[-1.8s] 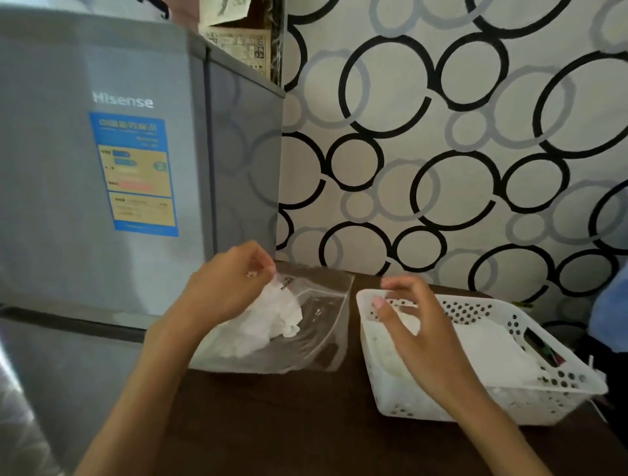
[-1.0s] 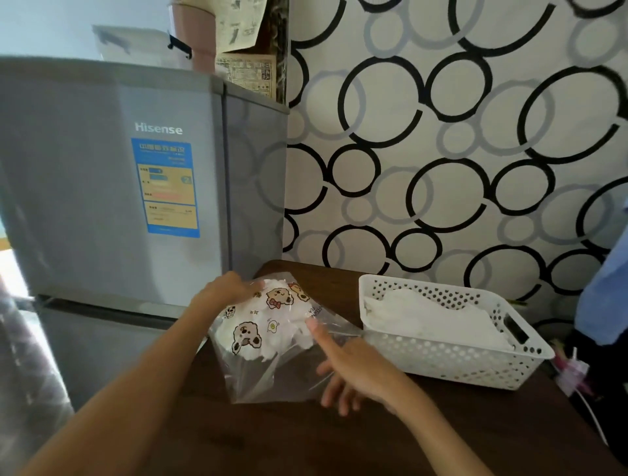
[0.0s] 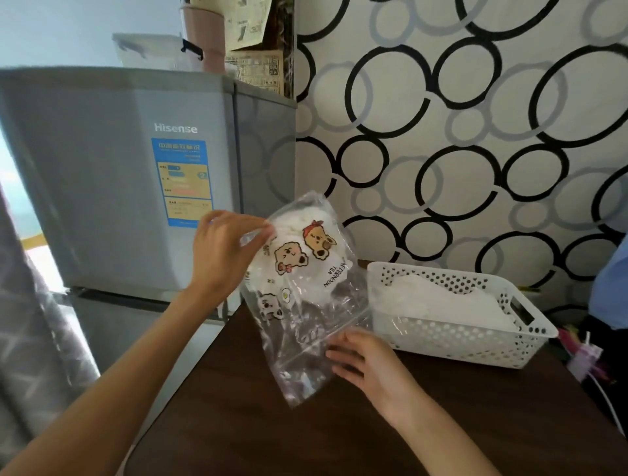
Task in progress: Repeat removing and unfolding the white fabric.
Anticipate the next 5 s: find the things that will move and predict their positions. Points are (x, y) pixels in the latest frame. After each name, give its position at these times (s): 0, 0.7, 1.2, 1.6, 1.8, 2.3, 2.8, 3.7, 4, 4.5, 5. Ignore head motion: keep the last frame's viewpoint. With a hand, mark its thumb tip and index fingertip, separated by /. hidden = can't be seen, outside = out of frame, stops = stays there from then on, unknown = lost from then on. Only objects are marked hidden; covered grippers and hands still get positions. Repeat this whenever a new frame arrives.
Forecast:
clear plastic bag with bear prints: (304, 294) (301, 336) (296, 323) (299, 309) stops
white fabric glove: hidden (324, 350) (320, 344) (322, 334) (330, 316) (364, 287) (406, 283) (417, 270) (414, 253) (416, 270) (443, 297)
bunch of white fabric gloves: (299, 257) (301, 322) (291, 286) stops
left hand: (272, 224)/(270, 222) (315, 280)/(297, 262) (318, 315)/(311, 287) (307, 319)/(309, 298) (312, 322)/(308, 298) (353, 277)/(345, 283) (398, 274)/(395, 266) (384, 243)/(392, 248) (369, 227)/(379, 235) (389, 235)/(386, 243) (429, 270)/(421, 265)
right hand: (340, 338)/(330, 338) (345, 323)/(331, 324) (337, 345)/(319, 336) (324, 349)/(321, 344) (335, 309)/(333, 311) (375, 254)/(369, 259) (438, 234)/(433, 256) (463, 227)/(454, 241) (453, 216)/(455, 239) (455, 248)/(456, 270) (490, 273)/(490, 282)

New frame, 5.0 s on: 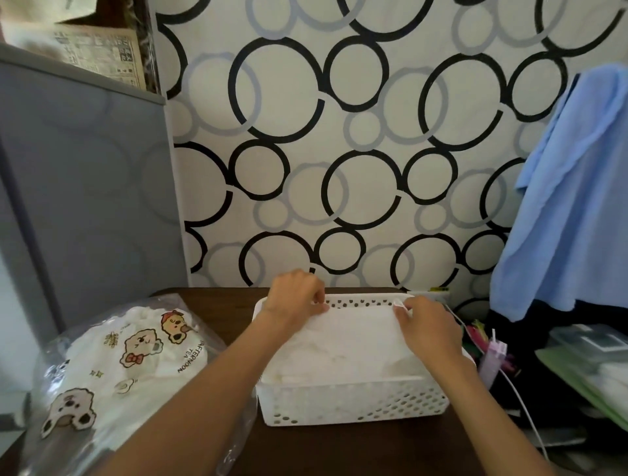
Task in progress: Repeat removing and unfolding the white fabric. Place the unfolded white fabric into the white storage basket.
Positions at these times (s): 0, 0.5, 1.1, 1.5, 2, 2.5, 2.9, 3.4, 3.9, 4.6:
clear plastic bag with bear prints: (137, 388) (137, 388) (137, 388) (137, 388) (133, 389) (113, 407) (132, 393) (134, 400) (140, 394) (140, 394)
white fabric glove: (345, 342) (343, 344) (298, 368) stops
white fabric glove: hidden hidden hidden (151, 431) (158, 409) (168, 413) (188, 397) (210, 347) (214, 333) (229, 337)
left hand: (333, 299)/(325, 292) (334, 369)/(324, 310) (239, 353)/(235, 324) (164, 401)/(166, 386) (153, 350)/(160, 353) (189, 399)/(208, 350) (182, 401)/(201, 349) (193, 410)/(210, 346) (201, 290)/(213, 314) (216, 285)/(238, 307)
right hand: (398, 295)/(401, 304) (351, 346)/(354, 310) (331, 347)/(326, 321) (181, 439)/(189, 430) (173, 414)/(177, 416) (181, 353)/(195, 362) (190, 401)/(199, 372) (266, 279)/(254, 282) (287, 269)/(277, 280) (323, 240)/(314, 255)

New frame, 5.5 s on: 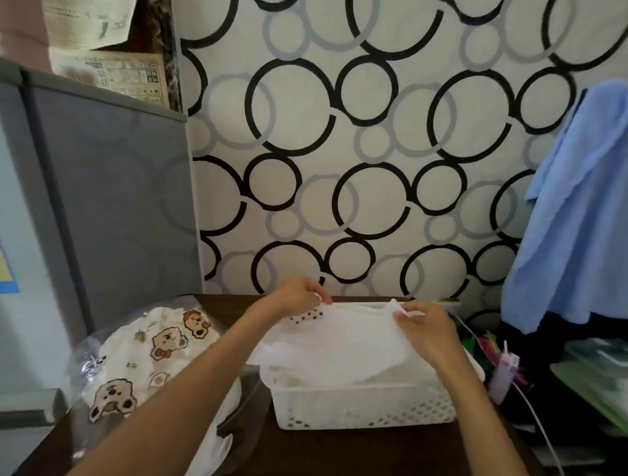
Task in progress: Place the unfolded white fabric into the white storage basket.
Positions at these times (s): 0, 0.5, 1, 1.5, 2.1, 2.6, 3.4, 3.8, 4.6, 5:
clear plastic bag with bear prints: (162, 383) (162, 383) (162, 383) (162, 383) (164, 399) stops
white fabric glove: (339, 343) (361, 351) (359, 363) (306, 376) (306, 376) (306, 376) (306, 376) (306, 376) hidden hidden
white fabric glove: hidden hidden hidden (194, 411) (176, 436) (216, 363) (298, 325) (254, 294) (361, 350) (360, 353)
left hand: (312, 300)/(331, 304) (327, 279)/(341, 276) (334, 384)/(340, 334) (174, 432)/(184, 347) (171, 416)/(206, 367) (224, 351)/(228, 351) (239, 289)/(256, 305) (174, 242)/(190, 258) (331, 286)/(324, 273) (328, 356)/(344, 337)
right hand: (397, 307)/(391, 309) (420, 313)/(426, 293) (375, 385)/(375, 339) (310, 349)/(303, 340) (180, 427)/(176, 423) (219, 351)/(235, 327) (367, 260)/(359, 263) (323, 252)/(312, 251) (422, 310)/(435, 292) (380, 372)/(384, 323)

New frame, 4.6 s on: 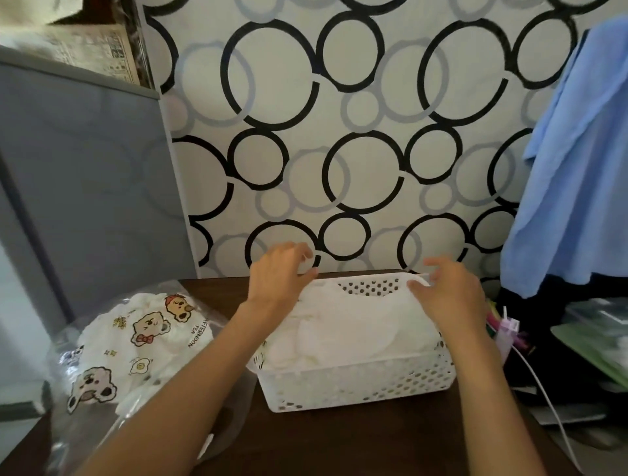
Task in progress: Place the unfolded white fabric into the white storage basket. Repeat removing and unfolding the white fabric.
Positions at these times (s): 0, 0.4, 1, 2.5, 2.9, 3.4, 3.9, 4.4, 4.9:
white fabric glove: (348, 322) (347, 325) (343, 326) (290, 353) stops
white fabric glove: hidden hidden hidden (4, 393) (31, 406) (147, 373) (157, 348) (221, 326) (217, 296)
left hand: (317, 260)/(310, 247) (316, 331)/(333, 311) (332, 346)/(320, 297) (169, 360)/(190, 318) (181, 347)/(183, 337) (187, 403)/(187, 392) (206, 363)/(221, 330) (259, 291)/(264, 296) (230, 248)/(253, 258)
right hand: (413, 278)/(426, 259) (372, 344)/(375, 295) (361, 353)/(361, 301) (215, 310)/(202, 320) (237, 309)/(225, 310) (268, 285)/(259, 285) (300, 271)/(288, 278) (285, 271)/(289, 271) (317, 254)/(318, 248)

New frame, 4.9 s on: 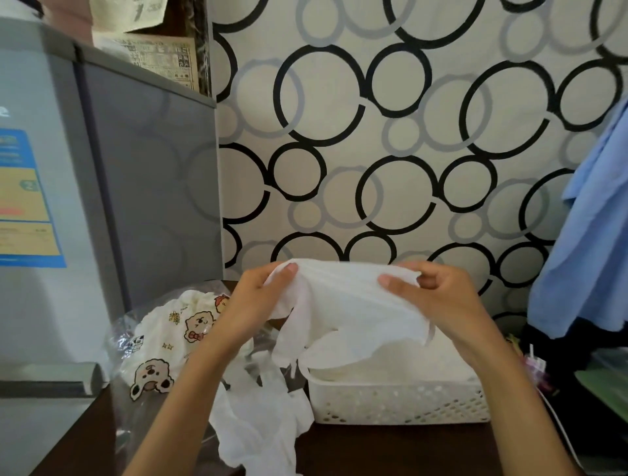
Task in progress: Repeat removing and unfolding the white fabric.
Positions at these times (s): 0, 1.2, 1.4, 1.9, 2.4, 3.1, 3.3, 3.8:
white fabric glove: (348, 309) (394, 337) (400, 335) (408, 342) (387, 363) stops
white fabric glove: (260, 417) (260, 417) (260, 417) (260, 417) (260, 417) (282, 365) (317, 369) (325, 319)
left hand: (295, 259)/(314, 270) (344, 297)/(339, 305) (353, 298)/(346, 298) (371, 364)/(367, 313) (269, 350)/(282, 329) (250, 275)/(280, 310) (296, 343)/(302, 329) (284, 279)/(289, 291)
right hand: (380, 274)/(382, 269) (425, 305)/(429, 292) (443, 311)/(451, 294) (409, 361)/(403, 320) (361, 340)/(350, 310) (286, 315)/(273, 333) (325, 283)/(311, 284) (364, 268)/(357, 268)

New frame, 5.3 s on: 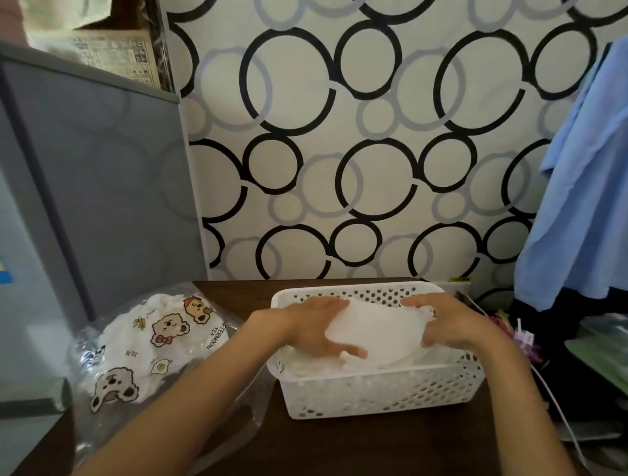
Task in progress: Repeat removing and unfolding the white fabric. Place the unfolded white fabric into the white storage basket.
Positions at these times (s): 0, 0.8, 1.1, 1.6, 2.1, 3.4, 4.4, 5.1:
clear plastic bag with bear prints: (169, 373) (173, 386) (151, 395) (142, 405) (100, 425) (111, 461) (170, 391) (113, 400)
white fabric glove: (375, 332) (354, 344) stops
bunch of white fabric gloves: (157, 342) (157, 342) (157, 342) (129, 356) (77, 364) (109, 418) (169, 361) (153, 412)
left hand: (360, 348)/(349, 298) (209, 392)/(191, 316) (190, 362)/(182, 341) (126, 307)/(121, 328) (17, 305)/(40, 301) (111, 314)/(89, 291) (132, 341)/(129, 339) (136, 400)/(155, 346)
right hand: (424, 341)/(402, 302) (346, 301)/(342, 284) (214, 383)/(198, 340) (199, 388)/(210, 389) (158, 404)/(182, 400) (188, 433)/(200, 422) (152, 378)/(155, 382) (146, 440)/(168, 434)

